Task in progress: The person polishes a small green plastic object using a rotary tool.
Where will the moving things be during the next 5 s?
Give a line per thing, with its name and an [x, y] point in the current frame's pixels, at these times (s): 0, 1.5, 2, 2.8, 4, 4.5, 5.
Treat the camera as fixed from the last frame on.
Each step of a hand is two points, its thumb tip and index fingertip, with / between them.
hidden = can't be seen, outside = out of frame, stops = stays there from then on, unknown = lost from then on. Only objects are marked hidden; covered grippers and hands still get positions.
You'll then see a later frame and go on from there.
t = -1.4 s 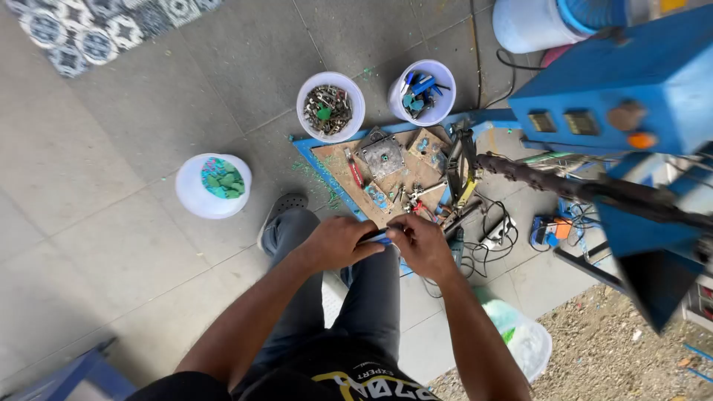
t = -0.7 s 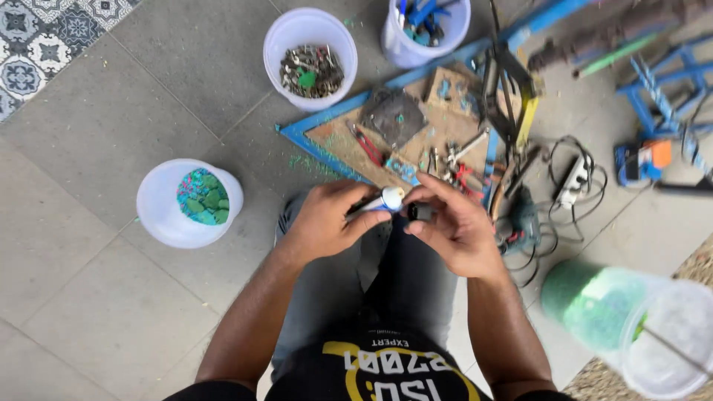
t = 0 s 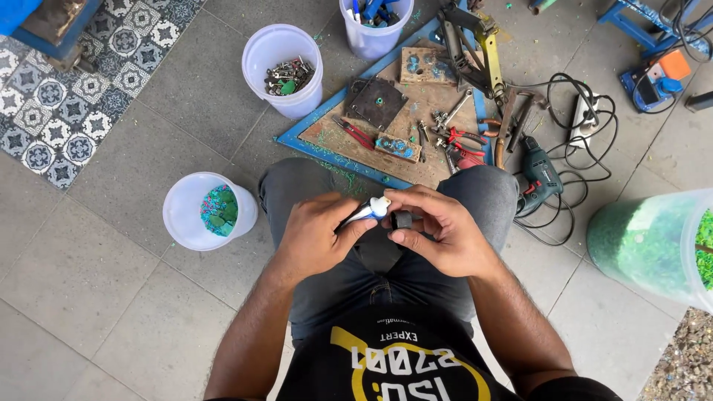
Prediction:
blue and white paste tube: [365, 212] [370, 223] [372, 219] [337, 168] [293, 142] stops
small black tube cap: [401, 219] [391, 208] [386, 203] [341, 151] [310, 124] stops
green tree-shaped plastic piece: hidden hidden hidden hidden [400, 169] [416, 198] [406, 192]
left hand: [374, 223]/[361, 215] [375, 235]/[368, 214] [374, 231]/[369, 209] [342, 173]/[330, 172] [386, 175]/[403, 132] [402, 199]/[407, 186] [394, 191]/[397, 180]
right hand: [396, 238]/[385, 195] [383, 223]/[392, 178] [390, 224]/[389, 184] [423, 187]/[418, 163] [411, 180]/[469, 157] [438, 201]/[439, 191] [433, 201]/[418, 193]

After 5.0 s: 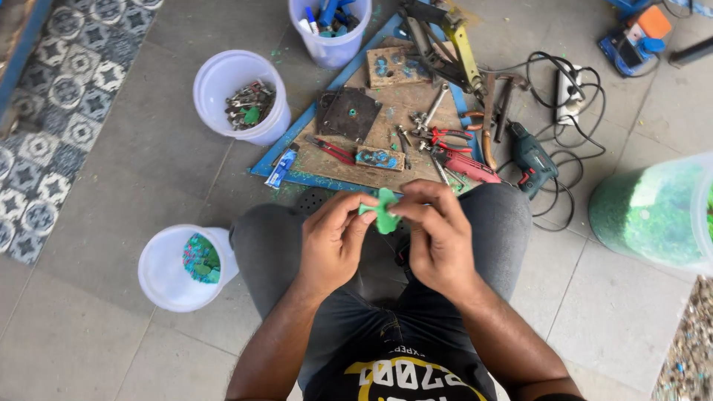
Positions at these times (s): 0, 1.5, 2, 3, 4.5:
green tree-shaped plastic piece: [384, 211] [320, 213] [372, 155] [359, 158] [363, 154]
left hand: [372, 211]/[373, 200] [302, 206]/[303, 202] [352, 156]/[354, 147] [350, 164]/[352, 157] [350, 157]/[353, 147]
right hand: [413, 214]/[395, 210] [452, 110]/[487, 76] [414, 170]/[400, 142] [428, 165]/[400, 152] [415, 159]/[374, 148]

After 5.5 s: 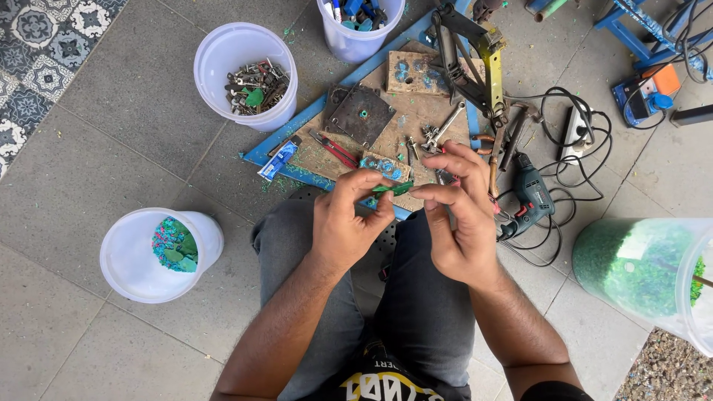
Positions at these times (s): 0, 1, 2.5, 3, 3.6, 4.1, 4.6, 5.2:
green tree-shaped plastic piece: [397, 188] [414, 199] [380, 209] [326, 162] [339, 167] [346, 171] [369, 171] [376, 172]
red rotary tool: [497, 196] [497, 196] [497, 196] [487, 190] [506, 204] [549, 233] [564, 251] [512, 270]
left hand: [390, 195]/[374, 175] [400, 201]/[393, 191] [381, 228]/[375, 184] [317, 179]/[317, 172] [330, 175]/[324, 158] [337, 176]/[334, 156] [361, 177]/[355, 152] [368, 180]/[360, 156]
right hand: [426, 199]/[416, 193] [447, 207]/[441, 198] [424, 270]/[401, 268] [489, 208]/[502, 182] [500, 234]/[503, 199] [542, 287]/[547, 223] [578, 287]/[554, 241] [514, 325]/[518, 241]

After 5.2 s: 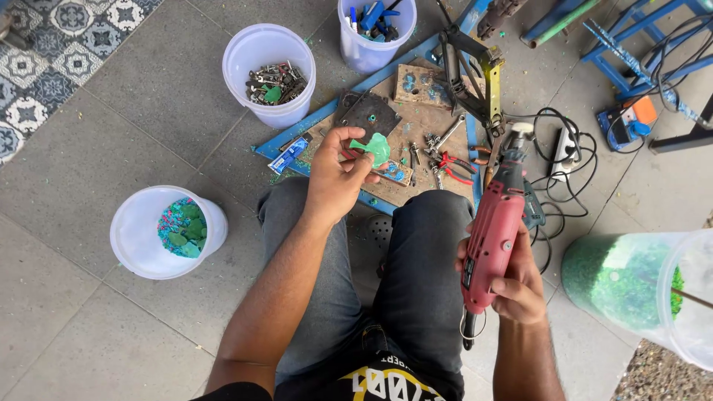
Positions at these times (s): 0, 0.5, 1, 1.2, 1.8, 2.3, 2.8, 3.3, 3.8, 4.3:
red rotary tool: [495, 234] [421, 240] [413, 231] [415, 229] [414, 229] [421, 223] [427, 220] [424, 235] stops
left hand: [369, 155]/[363, 134] [378, 158]/[378, 141] [382, 158]/[382, 144] [381, 158]/[380, 143] [376, 154]/[376, 140] [377, 157]/[378, 145] [374, 158]/[376, 146] [362, 152]/[369, 143] [356, 150]/[362, 144] [367, 154]/[374, 147]
right hand: [495, 284]/[500, 213] [412, 269]/[437, 216] [403, 260]/[432, 208] [404, 257]/[434, 206] [405, 263]/[431, 209] [411, 257]/[438, 203] [413, 258]/[440, 201] [413, 271]/[434, 213] [419, 270]/[436, 216] [422, 263]/[436, 212]

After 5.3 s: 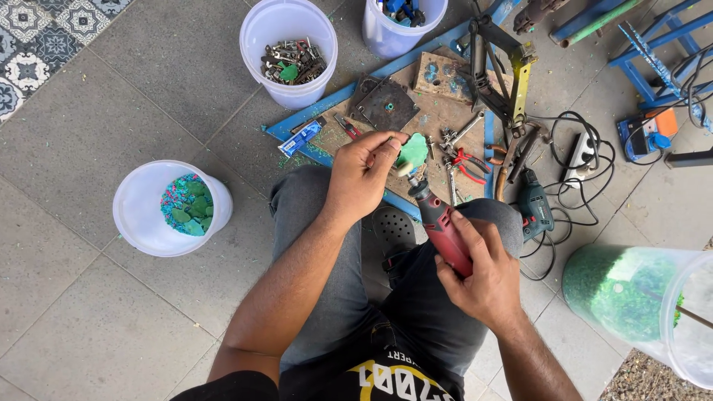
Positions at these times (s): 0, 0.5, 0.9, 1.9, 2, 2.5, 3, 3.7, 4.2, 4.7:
green tree-shaped plastic piece: [412, 151] [415, 153] [413, 148] [406, 150] [405, 154] [408, 163] [411, 161] [408, 134] stops
red rotary tool: [443, 231] [448, 218] [442, 220] [460, 224] [460, 227] [475, 232] [468, 218] [452, 226] [442, 231] [440, 231]
left hand: [397, 144]/[404, 140] [398, 146]/[408, 141] [394, 143]/[405, 136] [388, 137]/[398, 137] [389, 137]/[399, 137] [397, 144]/[404, 145] [397, 147]/[405, 140] [388, 134]/[396, 125] [386, 135]/[393, 128] [385, 138]/[385, 131]
right hand: [440, 260]/[457, 210] [440, 247]/[468, 198] [438, 252]/[457, 200] [457, 254]/[473, 203] [460, 255]/[472, 208] [470, 255]/[487, 211] [462, 244]/[479, 217] [445, 258]/[478, 205] [437, 265]/[459, 210] [436, 262]/[455, 205]

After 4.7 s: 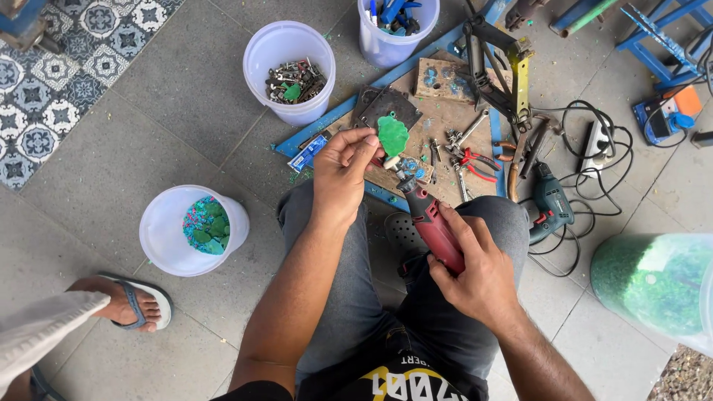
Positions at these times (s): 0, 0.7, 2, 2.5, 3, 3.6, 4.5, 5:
green tree-shaped plastic piece: [392, 135] [379, 137] [388, 147] [387, 151] [389, 153] [391, 155] [395, 160] [399, 168]
red rotary tool: [435, 229] [450, 229] [443, 223] [448, 227] [454, 229] [456, 228] [458, 224] [459, 223]
left hand: [374, 142]/[374, 136] [361, 144]/[368, 129] [373, 153]/[378, 140] [373, 151]/[379, 140] [375, 153]/[379, 141] [377, 153]/[381, 141] [382, 155]/[386, 143] [388, 163]/[392, 153]
right hand: [433, 261]/[446, 203] [443, 264]/[471, 204] [429, 253]/[458, 200] [435, 256]/[463, 200] [441, 258]/[468, 201] [444, 257]/[472, 202] [443, 254]/[474, 198] [446, 254]/[478, 199]

